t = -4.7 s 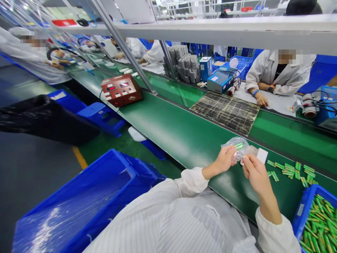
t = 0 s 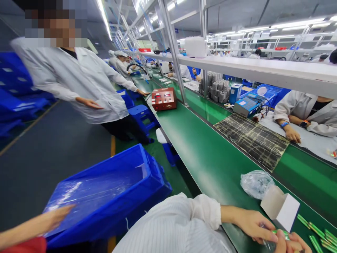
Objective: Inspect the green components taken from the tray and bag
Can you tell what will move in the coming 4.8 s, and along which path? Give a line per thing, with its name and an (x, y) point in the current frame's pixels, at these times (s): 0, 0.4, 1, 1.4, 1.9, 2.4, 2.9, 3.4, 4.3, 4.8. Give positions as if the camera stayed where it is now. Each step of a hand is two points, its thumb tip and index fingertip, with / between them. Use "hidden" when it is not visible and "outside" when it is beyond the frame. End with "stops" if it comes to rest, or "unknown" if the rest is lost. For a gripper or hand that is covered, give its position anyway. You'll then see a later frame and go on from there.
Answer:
thin wooden stick: hidden hidden (269, 196) (270, 197) (270, 198) (272, 202) (273, 203) (283, 212) outside outside
green battery pair: (280, 233) (266, 194) (262, 182) (262, 183) (265, 188) (264, 188) (266, 192) (273, 205) outside hidden
left hand: (280, 245)/(265, 241) (267, 196)/(258, 202) (263, 184)/(254, 191) (263, 185)/(254, 191) (267, 192)/(256, 197) (265, 190)/(254, 194) (269, 199)/(255, 202) (277, 209)/(262, 212) outside outside

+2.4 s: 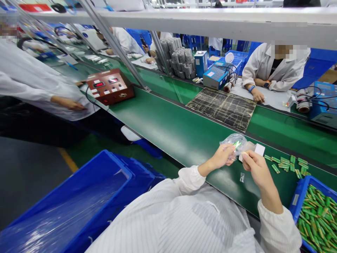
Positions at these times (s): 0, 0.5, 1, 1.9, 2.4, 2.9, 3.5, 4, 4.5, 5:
thin wooden stick: (243, 153) (244, 153) (251, 157) outside (295, 186) (284, 176) (259, 151) (249, 145) (252, 144) (259, 142)
green battery pair: (236, 145) (238, 147) (244, 155) outside hidden hidden hidden hidden hidden hidden
left hand: (236, 146)/(230, 152) (240, 151)/(231, 157) (247, 156)/(238, 163) outside/(329, 231) (274, 196)/(263, 195) (254, 175)/(244, 178) (241, 148)/(237, 149) (241, 150)/(240, 152) (242, 149)/(242, 142) (244, 149)/(244, 144)
right hand: (243, 153)/(247, 164) (244, 154)/(248, 165) (251, 156)/(251, 165) outside (287, 183)/(288, 186) (274, 174)/(281, 181) (257, 155)/(257, 160) (244, 146)/(248, 150) (241, 145)/(250, 149) (243, 143)/(254, 148)

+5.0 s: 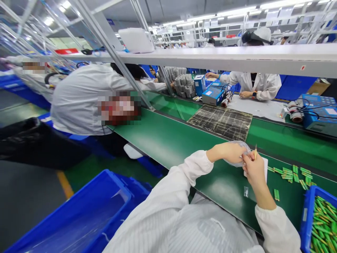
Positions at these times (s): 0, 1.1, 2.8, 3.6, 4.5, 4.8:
thin wooden stick: (256, 153) (256, 155) (279, 195) (256, 172) (256, 175) (276, 191)
green battery pair: (276, 195) (276, 195) (272, 191) (245, 162) (250, 167) (263, 191)
crumpled clear plastic bag: (238, 153) (237, 159) (232, 153) stops
left hand: (243, 160)/(243, 156) (241, 157)/(242, 158) (251, 183)/(250, 184) (245, 164)/(239, 171) (250, 168)/(244, 178) (264, 199)/(253, 200)
right hand: (241, 154)/(252, 159) (244, 154)/(254, 160) (270, 188)/(276, 192) (257, 172)/(256, 177) (254, 174)/(253, 182) (277, 175)/(274, 185)

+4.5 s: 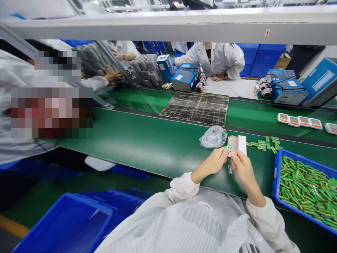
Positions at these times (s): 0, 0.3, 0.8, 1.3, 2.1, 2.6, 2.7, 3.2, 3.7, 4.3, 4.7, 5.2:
thin wooden stick: (235, 153) (253, 163) (288, 181) (327, 207) outside (336, 210) (326, 203) (287, 175) (290, 178) hidden hidden hidden
green battery pair: (229, 148) (245, 165) (279, 176) (309, 194) (321, 190) hidden hidden hidden hidden hidden hidden hidden
green battery pair: hidden hidden hidden (259, 147) (259, 147) (258, 146) (262, 148) (294, 166) (299, 171) (298, 189) hidden hidden
left hand: (229, 149)/(225, 159) (244, 172)/(235, 176) (274, 181)/(260, 181) (296, 181)/(288, 191) (299, 188)/(306, 189) (258, 150)/(256, 144) (257, 147)/(254, 145) (290, 159)/(273, 164) (294, 174)/(275, 173) (292, 186)/(282, 189) (290, 185)/(300, 183) (290, 167)/(280, 165)
right hand: (233, 153)/(233, 160) (252, 149)/(251, 158) (275, 173)/(279, 183) (308, 191)/(311, 205) (329, 206)/(334, 223) (327, 199)/(323, 210) (323, 195)/(315, 202) (290, 177)/(284, 181) (293, 178)/(284, 182) outside (332, 206)/(322, 207) (312, 198)/(317, 214)

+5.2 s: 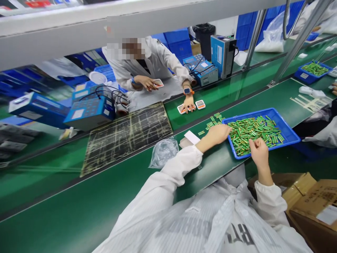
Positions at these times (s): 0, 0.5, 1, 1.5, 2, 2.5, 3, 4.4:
thin wooden stick: hidden (249, 143) (256, 140) (247, 141) (238, 142) (243, 139) (240, 142) (241, 141)
green battery pair: (201, 133) (210, 134) (219, 136) (229, 137) (230, 142) (238, 141) (236, 136) (236, 137)
left hand: (230, 129)/(226, 132) (205, 132)/(202, 131) (210, 129)/(207, 131) (233, 137)/(234, 138) (233, 139)/(235, 136) (241, 141)/(241, 143) (238, 135)/(234, 141) (239, 139)/(235, 143)
right hand: (250, 140)/(257, 147) (243, 143)/(246, 144) (251, 138)/(257, 144) (249, 136)/(254, 142) (240, 141)/(240, 144) (242, 140)/(250, 145) (241, 142)/(245, 151) (242, 142)/(244, 149)

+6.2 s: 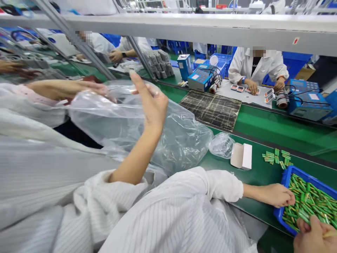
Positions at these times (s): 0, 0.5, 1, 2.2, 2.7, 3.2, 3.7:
thin wooden stick: (329, 240) (323, 237) outside outside hidden hidden hidden
green battery pair: (304, 224) (301, 224) (312, 230) hidden hidden hidden hidden
left hand: (288, 203)/(291, 205) (311, 225)/(295, 220) (307, 219)/(298, 226) (308, 218)/(292, 215) (254, 185)/(242, 183) (259, 173)/(255, 181) (267, 161)/(253, 166)

